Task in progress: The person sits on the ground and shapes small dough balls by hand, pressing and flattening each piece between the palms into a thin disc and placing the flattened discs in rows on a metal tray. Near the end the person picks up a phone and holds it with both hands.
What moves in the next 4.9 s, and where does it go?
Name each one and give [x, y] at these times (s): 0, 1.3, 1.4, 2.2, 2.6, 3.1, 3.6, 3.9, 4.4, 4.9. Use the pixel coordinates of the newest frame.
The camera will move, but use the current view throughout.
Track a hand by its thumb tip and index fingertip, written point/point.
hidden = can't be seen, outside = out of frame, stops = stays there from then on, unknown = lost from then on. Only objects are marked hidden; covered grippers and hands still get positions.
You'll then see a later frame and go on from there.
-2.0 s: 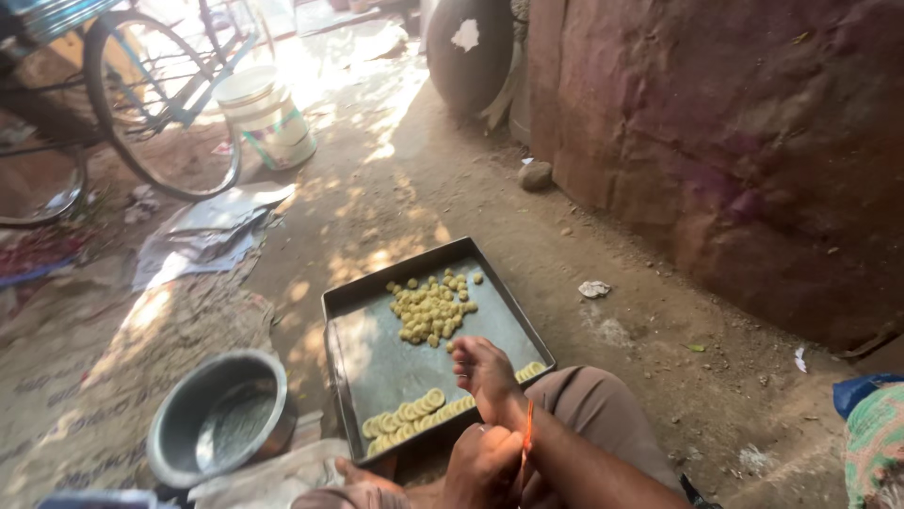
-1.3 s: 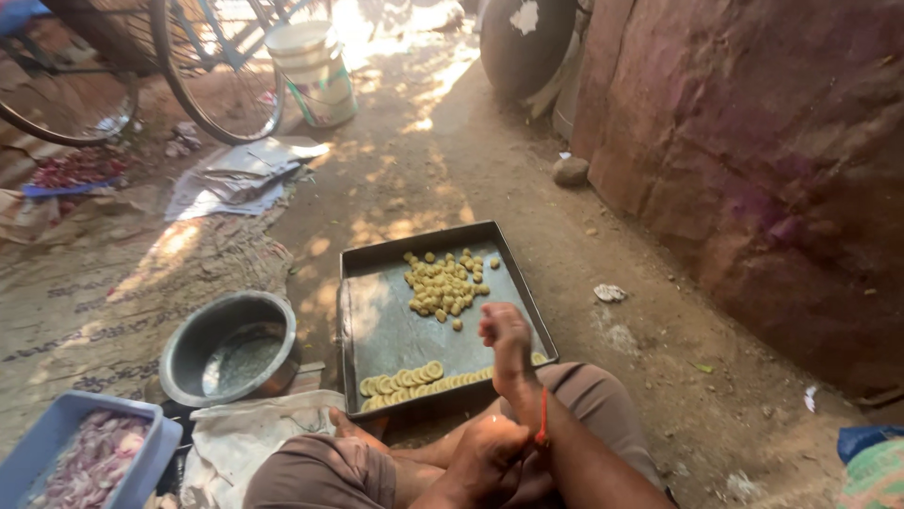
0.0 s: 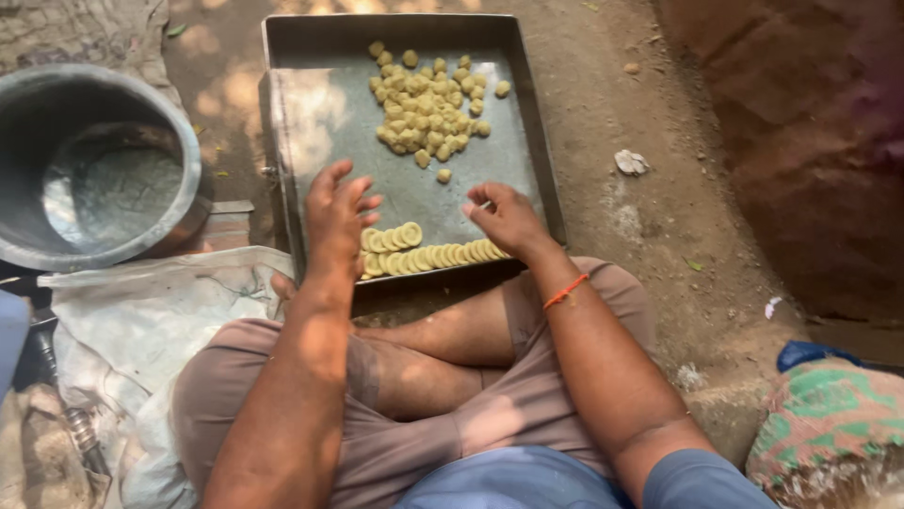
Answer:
pale yellow dough piece: [444, 175] hidden hidden hidden hidden [417, 228] [415, 285] [402, 294] [391, 254] [422, 200]
left hand: [359, 183]/[351, 163] [379, 200]/[426, 155] [398, 202]/[445, 159] [407, 208]/[471, 171] [412, 213]/[487, 187] [349, 165]/[421, 137] [392, 202]/[484, 187] [375, 200]/[462, 159] [341, 173]/[458, 152] [343, 159]/[356, 147]
right hand: [465, 208]/[471, 195] [413, 279]/[394, 166] [425, 240]/[407, 119] [497, 237]/[483, 134] [505, 245]/[440, 175] [417, 229]/[416, 216] [466, 231]/[414, 189] [446, 311]/[383, 232] [468, 155]/[427, 137] [420, 207]/[420, 198]

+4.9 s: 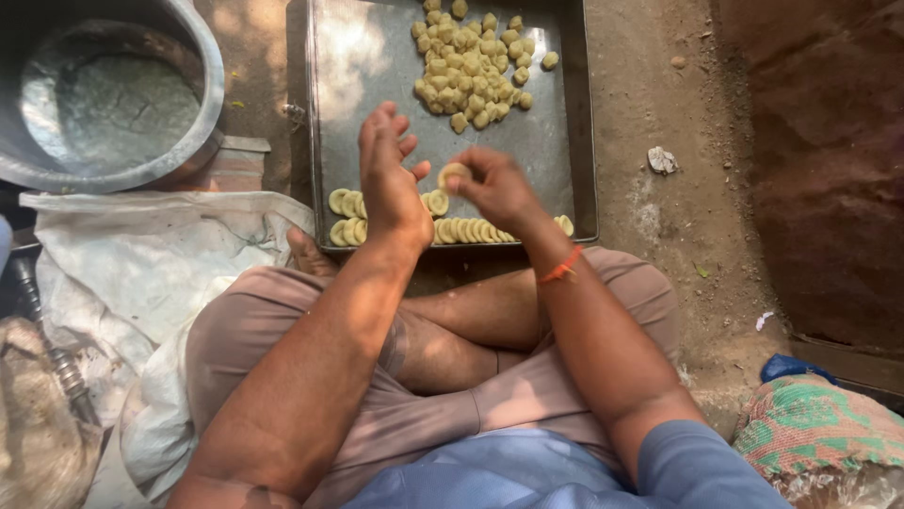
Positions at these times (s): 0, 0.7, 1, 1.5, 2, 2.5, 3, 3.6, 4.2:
pale yellow dough piece: [455, 177] [452, 190] [450, 195] [448, 204] stops
pale yellow dough piece: hidden hidden [449, 109] hidden hidden hidden hidden [439, 223] [414, 314]
left hand: [385, 120]/[391, 106] [432, 120]/[430, 116] [441, 111]/[426, 101] [468, 180]/[494, 131] [442, 166]/[493, 126] [476, 176]/[537, 135] [459, 172]/[527, 150] [392, 124]/[466, 107] [455, 188]/[544, 173]
right hand: [448, 183]/[449, 173] [428, 132]/[435, 106] [449, 126]/[459, 103] [493, 209]/[476, 129] [444, 231]/[480, 105] [522, 280]/[542, 136] [580, 278]/[526, 144] [464, 209]/[465, 195] [579, 303]/[486, 211]

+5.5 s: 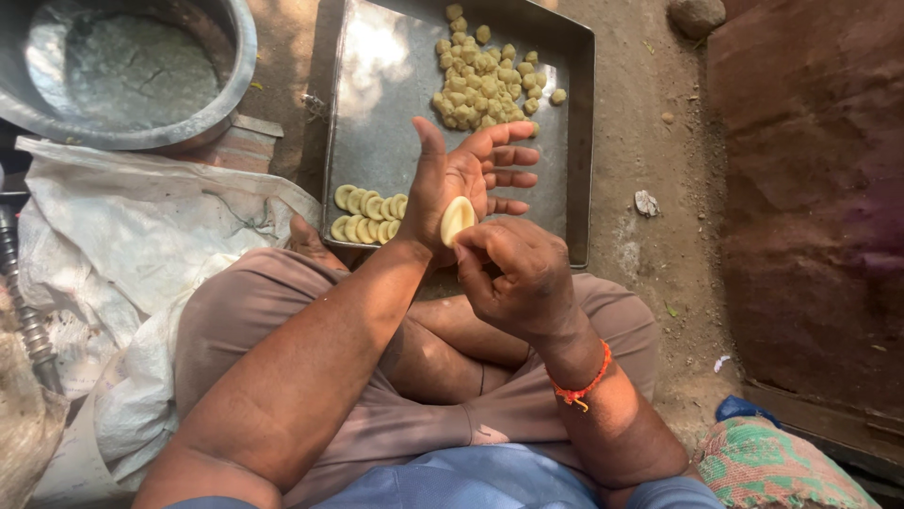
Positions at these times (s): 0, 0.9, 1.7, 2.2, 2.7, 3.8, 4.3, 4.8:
pale yellow dough piece: [458, 221] [461, 215] [506, 210] [465, 215] [468, 204] stops
left hand: [409, 122]/[529, 129] [401, 123]/[504, 129] [447, 129]/[487, 119] [449, 130]/[448, 124] [463, 138]/[457, 131] [459, 152]/[473, 151] [500, 174]/[509, 157] [499, 176]/[506, 148]
right hand: [462, 246]/[467, 242] [480, 243]/[482, 244] [462, 229]/[461, 201] [455, 215]/[457, 213] [482, 155]/[500, 136] [455, 214]/[465, 191] [532, 159]/[513, 139] [532, 192]/[533, 96]

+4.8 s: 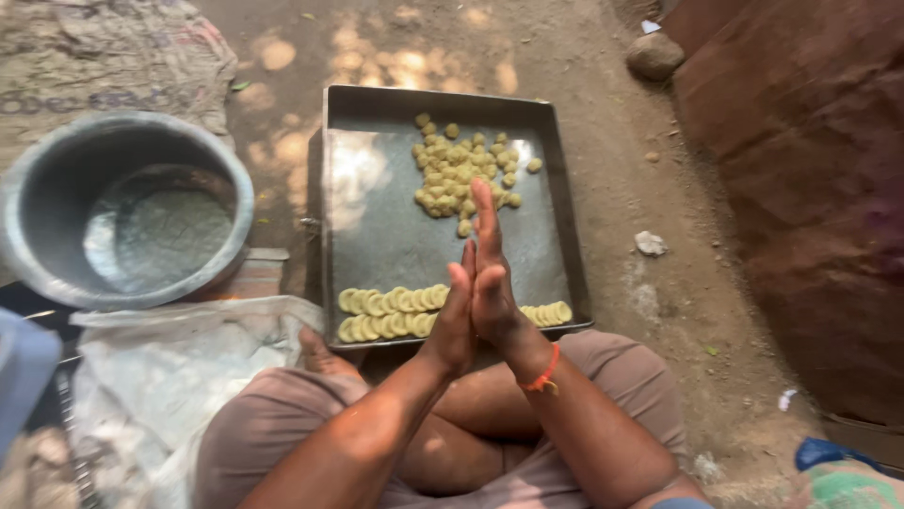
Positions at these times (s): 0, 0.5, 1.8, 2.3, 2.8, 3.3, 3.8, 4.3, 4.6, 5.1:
pale yellow dough piece: hidden hidden [439, 300] [479, 374] [473, 369] [438, 312] [471, 297] stops
pale yellow dough piece: [492, 250] [492, 250] [492, 250] [492, 250] [492, 250] [492, 250] [492, 250] [473, 244] [448, 300] hidden
left hand: [471, 264]/[481, 233] [464, 274]/[494, 244] [385, 228]/[451, 228] [456, 285]/[526, 279] [453, 286]/[506, 276] [396, 239]/[408, 223] [422, 239]/[413, 227] [425, 233]/[410, 220] [446, 254]/[461, 241] [432, 268]/[459, 240]
right hand: [487, 285]/[478, 195] [501, 310]/[508, 213] [440, 301]/[438, 282] [558, 414]/[505, 315] [558, 369]/[483, 305] [439, 315]/[446, 298] [472, 296]/[473, 276] [454, 267]/[464, 251] [464, 272]/[453, 270] [494, 269]/[473, 198]

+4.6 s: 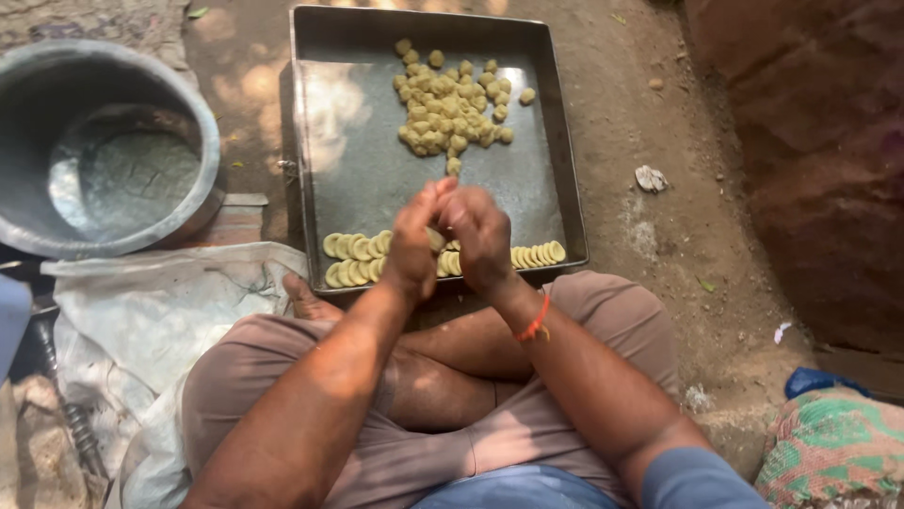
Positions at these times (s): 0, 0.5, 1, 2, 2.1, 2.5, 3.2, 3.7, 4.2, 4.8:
pale yellow dough piece: [435, 239] hidden hidden [442, 240] [421, 222] [424, 244] [452, 290] [418, 251] [441, 244] [463, 238]
left hand: [430, 190]/[448, 177] [416, 205]/[446, 176] [424, 206]/[459, 184] [443, 191]/[469, 167] [401, 175]/[423, 149] [389, 168]/[453, 182] [427, 221]/[491, 204] [376, 175]/[419, 153] [399, 173]/[415, 167] [412, 167]/[413, 161]
right hand: [451, 209]/[440, 208] [478, 200]/[456, 124] [497, 217]/[477, 133] [482, 201]/[456, 187] [434, 209]/[433, 194] [434, 229]/[428, 211] [534, 315]/[447, 243] [426, 252]/[431, 233] [479, 238]/[473, 228] [432, 181]/[447, 150]

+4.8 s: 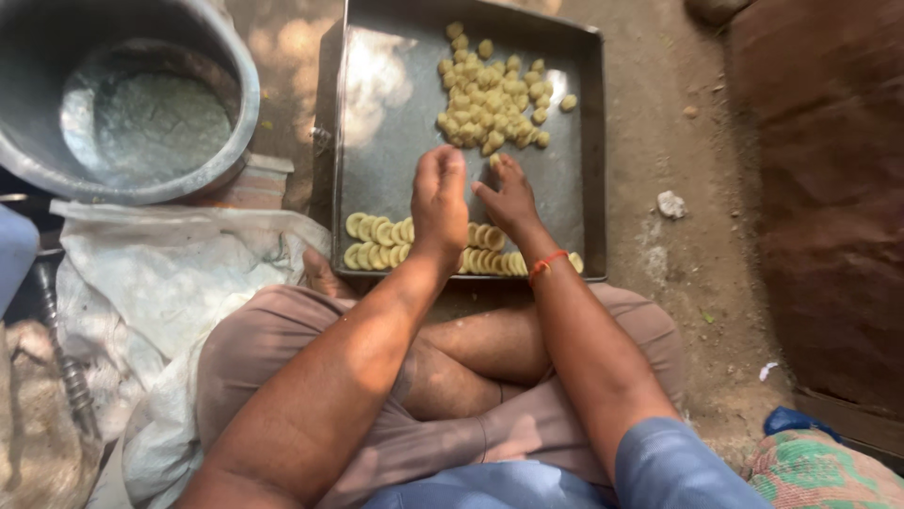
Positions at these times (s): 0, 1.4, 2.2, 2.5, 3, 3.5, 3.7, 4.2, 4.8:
pale yellow dough piece: [494, 161] hidden [503, 268] [466, 215] [507, 277] [500, 311] [498, 306] [464, 246] [485, 241]
left hand: [454, 158]/[452, 152] [491, 205]/[518, 186] [477, 201]/[542, 206] [419, 150]/[495, 142] [482, 191]/[542, 225] [481, 222]/[521, 211] [478, 223]/[543, 219] [435, 159]/[465, 147] [477, 176]/[486, 181]
right hand: [464, 175]/[482, 145] [566, 237]/[572, 143] [614, 242]/[577, 156] [488, 214]/[482, 188] [559, 215]/[536, 191] [618, 335]/[536, 240] [608, 303]/[531, 237] [467, 246]/[478, 225] [512, 239]/[508, 224]

